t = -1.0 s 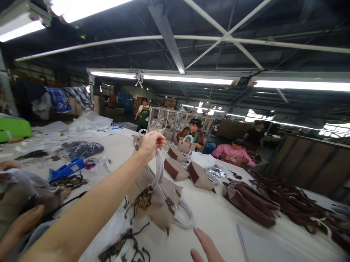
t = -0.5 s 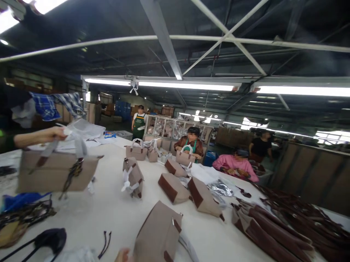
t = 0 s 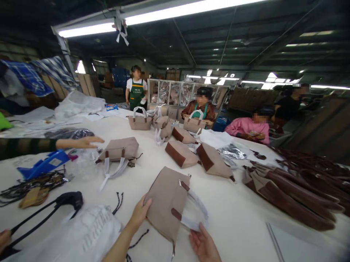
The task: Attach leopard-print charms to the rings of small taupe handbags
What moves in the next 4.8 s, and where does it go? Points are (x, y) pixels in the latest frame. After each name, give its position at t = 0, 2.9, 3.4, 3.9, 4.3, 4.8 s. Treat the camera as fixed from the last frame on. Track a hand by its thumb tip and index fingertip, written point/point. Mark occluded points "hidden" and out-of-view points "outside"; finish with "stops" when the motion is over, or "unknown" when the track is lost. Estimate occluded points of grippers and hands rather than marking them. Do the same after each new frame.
small taupe handbag with wrapped handles: (167, 202) hidden outside stops
left hand: (153, 198)/(150, 195) outside unknown

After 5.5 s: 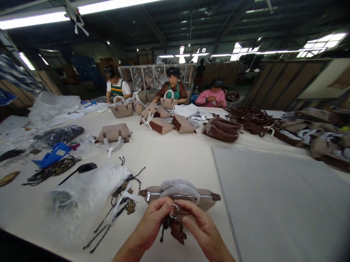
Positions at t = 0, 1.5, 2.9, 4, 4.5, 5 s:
leopard-print charm with ring and braided cord: (175, 224) (184, 222) (183, 228) (191, 233) (192, 254) (199, 257)
left hand: (172, 201)/(170, 215) (180, 208)/(176, 225) (181, 212)/(182, 227) (187, 230)/(192, 232) (189, 235)/(184, 248) (196, 239)/(191, 253)
right hand: (184, 217)/(177, 204) (183, 214)/(185, 216) (183, 227)/(182, 224) (193, 227)/(192, 237) (194, 250)/(189, 243) unknown

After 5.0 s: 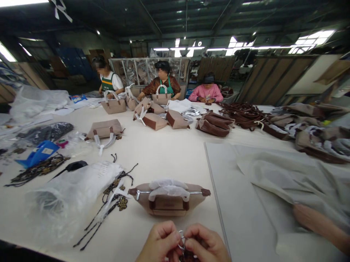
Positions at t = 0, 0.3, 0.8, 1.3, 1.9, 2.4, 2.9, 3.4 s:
small taupe handbag with wrapped handles: (170, 199) (172, 195) (178, 190) (170, 193) (174, 191) stops
leopard-print charm with ring and braided cord: (184, 249) (195, 234) (198, 211) (188, 209) (184, 208) (186, 206) (188, 206) (184, 202)
left hand: (181, 233)/(178, 246) (187, 212)/(184, 211) (186, 192)/(186, 194) (181, 197)/(182, 201) (184, 191)/(184, 194) (185, 191)/(185, 195) (187, 186)/(187, 192) (187, 187)/(188, 187)

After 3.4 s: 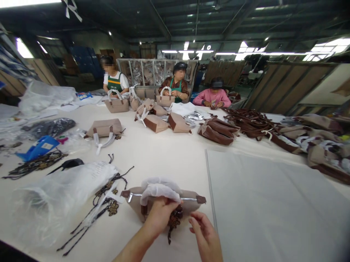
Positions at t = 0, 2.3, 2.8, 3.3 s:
small taupe handbag with wrapped handles: (163, 203) (119, 212) stops
bundle of white plastic tag fasteners: hidden (108, 211) (113, 215) (118, 219)
left hand: (180, 201)/(181, 201) (106, 192)/(105, 195) unknown

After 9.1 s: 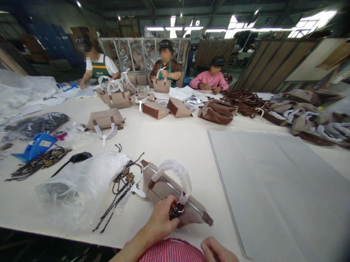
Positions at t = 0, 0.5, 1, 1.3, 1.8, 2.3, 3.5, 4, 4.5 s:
left hand: (175, 221)/(179, 208) (174, 219)/(178, 210) (174, 217)/(178, 210) (175, 216)/(179, 209) (175, 218)/(178, 209) (176, 214)/(179, 209) (171, 211)/(178, 207) (175, 216)/(178, 211) (171, 203)/(172, 210)

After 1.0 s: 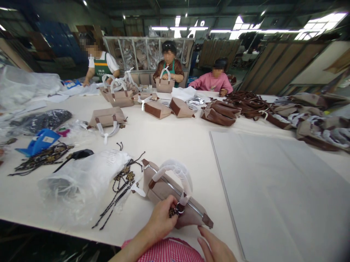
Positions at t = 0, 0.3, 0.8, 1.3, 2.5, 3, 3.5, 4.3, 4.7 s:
small taupe handbag with wrapped handles: (176, 198) (176, 198) (176, 197) (175, 196) (174, 193) (174, 193) (173, 195) (170, 196) (168, 195)
leopard-print charm with ring and braided cord: (175, 210) (175, 210) (175, 211) (175, 211) (175, 213) (176, 217) (175, 214) (176, 217) (177, 217)
left hand: (174, 217)/(178, 210) (174, 216)/(178, 209) (175, 218)/(178, 209) (175, 214)/(179, 209) (171, 211)/(178, 207) (175, 216)/(177, 211) (171, 203)/(172, 210) (169, 199)/(166, 204) (173, 210)/(174, 209)

